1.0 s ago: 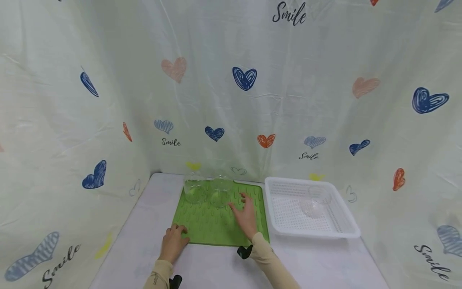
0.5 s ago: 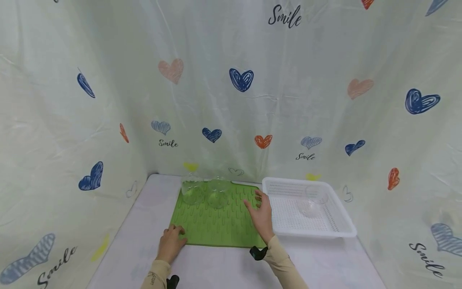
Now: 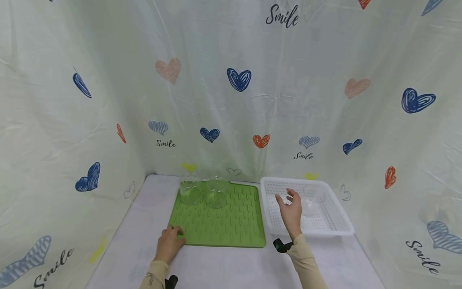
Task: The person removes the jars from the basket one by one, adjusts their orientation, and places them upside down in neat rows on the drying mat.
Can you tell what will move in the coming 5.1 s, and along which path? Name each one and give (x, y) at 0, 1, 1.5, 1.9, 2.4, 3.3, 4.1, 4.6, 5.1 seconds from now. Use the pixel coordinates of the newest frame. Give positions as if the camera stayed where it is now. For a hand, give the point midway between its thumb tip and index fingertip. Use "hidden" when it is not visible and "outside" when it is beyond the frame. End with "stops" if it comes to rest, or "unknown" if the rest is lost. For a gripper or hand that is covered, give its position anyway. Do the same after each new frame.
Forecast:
clear plastic jar: (311, 201) (311, 201) (310, 200) (310, 201) (310, 200) (299, 196) (280, 193) (260, 198) (252, 203)
right hand: (281, 194) (316, 206) (316, 202) (315, 202) (316, 201) (305, 193) (281, 195) (263, 201) (254, 205)

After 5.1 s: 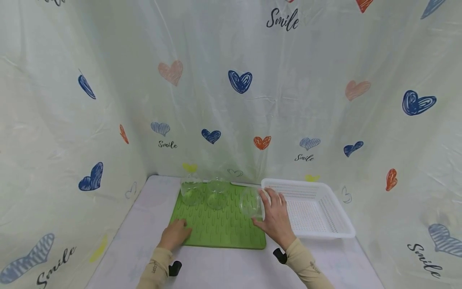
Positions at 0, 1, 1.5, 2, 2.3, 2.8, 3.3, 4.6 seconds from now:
clear plastic jar: (252, 204) (242, 210) (240, 213) (239, 215) (240, 213) (242, 209) (241, 212) (249, 194)
left hand: (185, 231) (239, 212) (240, 214) (238, 218) (234, 216) (230, 212) (230, 215) (187, 240)
right hand: (254, 206) (245, 214) (240, 219) (238, 219) (243, 213) (264, 198) (256, 207) (256, 189)

